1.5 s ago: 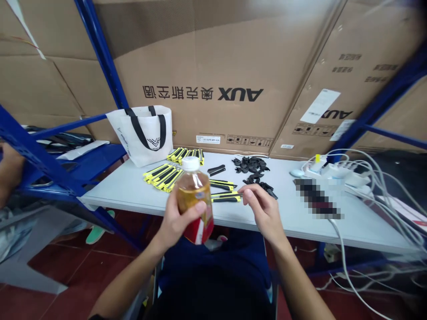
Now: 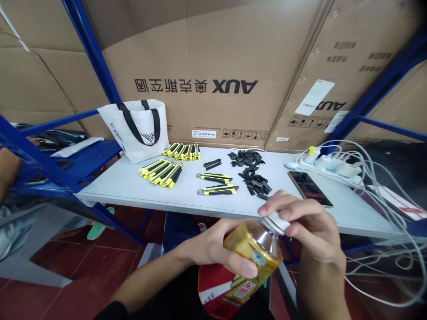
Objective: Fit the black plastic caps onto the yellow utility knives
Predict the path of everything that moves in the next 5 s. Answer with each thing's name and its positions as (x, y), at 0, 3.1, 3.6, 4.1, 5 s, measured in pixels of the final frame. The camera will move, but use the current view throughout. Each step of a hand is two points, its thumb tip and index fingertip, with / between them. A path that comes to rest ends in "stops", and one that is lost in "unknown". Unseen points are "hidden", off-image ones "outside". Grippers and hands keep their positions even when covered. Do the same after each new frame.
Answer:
tea bottle with red and gold label: (239, 269) hidden hidden hidden (236, 197)
white bottle cap: (278, 220) (289, 195) (284, 199) (310, 230) (244, 173)
right hand: (285, 226)/(281, 217) (292, 210)/(292, 202) (289, 211)/(286, 202) (308, 238)/(315, 226) (246, 177)/(236, 173)

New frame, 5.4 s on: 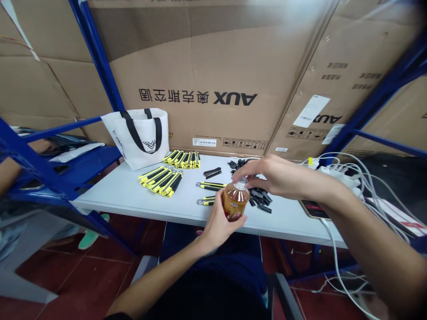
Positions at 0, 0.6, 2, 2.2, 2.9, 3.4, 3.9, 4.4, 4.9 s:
tea bottle with red and gold label: (234, 201) (233, 240) (218, 238) (214, 246) (211, 234) (202, 228) (206, 232) stops
white bottle cap: (240, 182) (246, 190) (230, 178) (232, 181) (222, 174) (202, 164) (208, 168) stops
left hand: (249, 218)/(228, 189) (246, 270)/(251, 231) (233, 258)/(240, 217) (215, 255)/(243, 241) (218, 243)/(233, 218) (190, 213)/(230, 222) (198, 214)/(234, 222) stops
right hand: (244, 183)/(232, 186) (236, 176)/(246, 188) (233, 171)/(230, 176) (237, 175)/(226, 172) (249, 179)/(229, 175) (217, 295)/(224, 212) (220, 294)/(230, 214) (219, 303)/(231, 215) (219, 301)/(231, 214)

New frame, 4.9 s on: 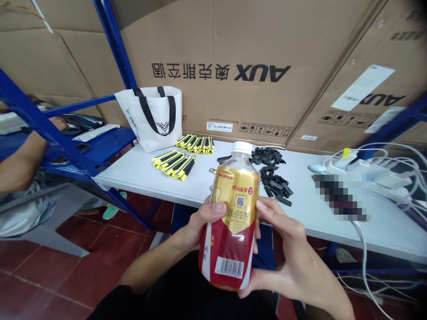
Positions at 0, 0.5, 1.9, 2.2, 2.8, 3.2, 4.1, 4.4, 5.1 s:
tea bottle with red and gold label: (230, 222) (231, 223) (178, 202) (130, 168) (119, 150) (122, 148) stops
white bottle cap: (242, 148) (243, 148) (183, 155) (120, 135) (109, 128) stops
left hand: (223, 200)/(263, 213) (224, 201)/(262, 215) (181, 200)/(186, 187) (145, 168)/(129, 155) (135, 151)/(119, 155) (139, 158)/(122, 150) (225, 190)/(222, 181) (217, 183)/(214, 170) (218, 186)/(214, 171)
right hand: (237, 290)/(260, 204) (239, 294)/(262, 204) (249, 270)/(240, 250) (248, 264)/(239, 261) (249, 258)/(242, 261) (251, 259)/(238, 257) (236, 258)/(224, 260) (262, 191)/(253, 192) (254, 188)/(251, 188)

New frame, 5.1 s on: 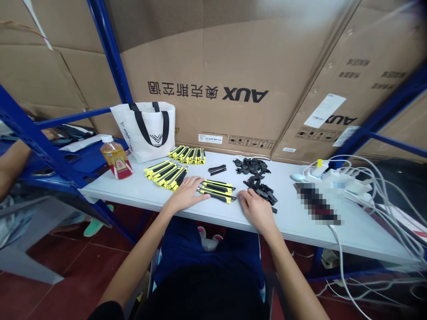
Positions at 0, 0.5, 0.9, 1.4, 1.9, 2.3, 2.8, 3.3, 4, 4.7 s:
yellow and black utility knife: (218, 184) (218, 184) (218, 184) (219, 183) (216, 177) (209, 173) (217, 181) (217, 184) stops
black plastic cap: hidden hidden hidden hidden hidden (250, 193) (239, 187) (240, 187) stops
left hand: (209, 195)/(205, 181) (209, 195)/(205, 182) (205, 185)/(206, 177) (222, 185)/(226, 183) (217, 182)/(222, 180) (207, 184)/(215, 177) (211, 188)/(223, 182) (213, 192)/(226, 187) stops
right hand: (242, 197)/(240, 197) (242, 197)/(240, 197) (244, 195)/(243, 195) (251, 194)/(252, 194) (253, 194)/(255, 196) (249, 196)/(250, 193) (243, 191)/(243, 189) (243, 192)/(244, 188) (245, 192)/(244, 187) (246, 190)/(247, 189)

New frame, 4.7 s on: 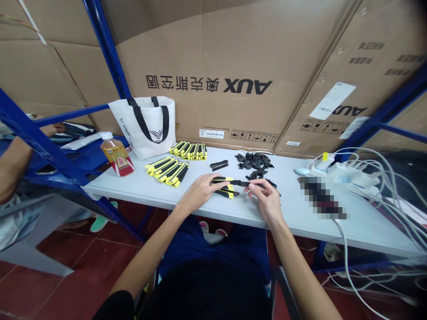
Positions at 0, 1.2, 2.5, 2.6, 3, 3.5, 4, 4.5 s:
yellow and black utility knife: (225, 189) (225, 189) (225, 189) (225, 189) (225, 189) (225, 191) (221, 177) (218, 180)
yellow and black utility knife: (222, 194) (222, 194) (222, 194) (222, 194) (222, 194) (223, 196) (218, 181) (217, 185)
black plastic cap: hidden hidden hidden hidden hidden (263, 185) (249, 182) (242, 183)
left hand: (214, 187)/(229, 183) (221, 193)/(228, 188) (217, 185)/(230, 179) (219, 183)/(228, 178) (222, 180)/(228, 175) (222, 197)/(222, 193) (213, 182)/(218, 178) (216, 186)/(221, 182)
right hand: (249, 185)/(250, 184) (241, 191)/(240, 187) (267, 180)/(259, 181) (266, 182)/(262, 181) (264, 187)/(267, 185) (259, 185)/(259, 183) (247, 185)/(250, 181) (247, 185)/(243, 181)

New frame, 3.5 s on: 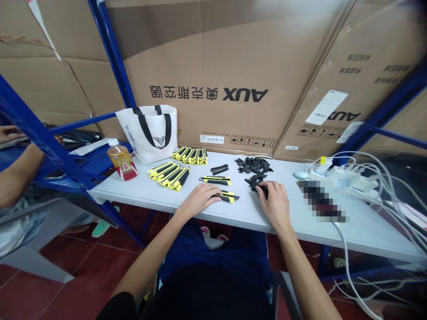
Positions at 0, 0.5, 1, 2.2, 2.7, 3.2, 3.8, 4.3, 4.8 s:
yellow and black utility knife: (223, 194) (220, 181) (218, 184) (217, 185) (218, 187) (233, 190) (221, 184) (223, 187) (229, 195)
yellow and black utility knife: (222, 199) (217, 184) (217, 188) (217, 190) (218, 194) (232, 198) (222, 190) (223, 193) (227, 201)
black plastic cap: (262, 189) (248, 186) (241, 186) (241, 188) (238, 195) hidden hidden hidden hidden
black plastic cap: hidden hidden hidden hidden hidden (252, 203) (240, 190) (240, 194) hidden
left hand: (221, 200)/(222, 197) (213, 186)/(218, 182) (215, 190)/(221, 186) (216, 193)/(221, 189) (215, 196)/(222, 193) (227, 200)/(234, 196) (220, 192)/(225, 189) (220, 195)/(227, 192) (225, 203)/(231, 201)
right hand: (258, 189)/(258, 187) (246, 189)/(249, 185) (246, 188)/(242, 185) (247, 187)/(247, 183) (243, 196)/(243, 189) (240, 212)/(234, 203) (241, 193)/(242, 190) (243, 194)/(242, 193) (239, 202)/(232, 193)

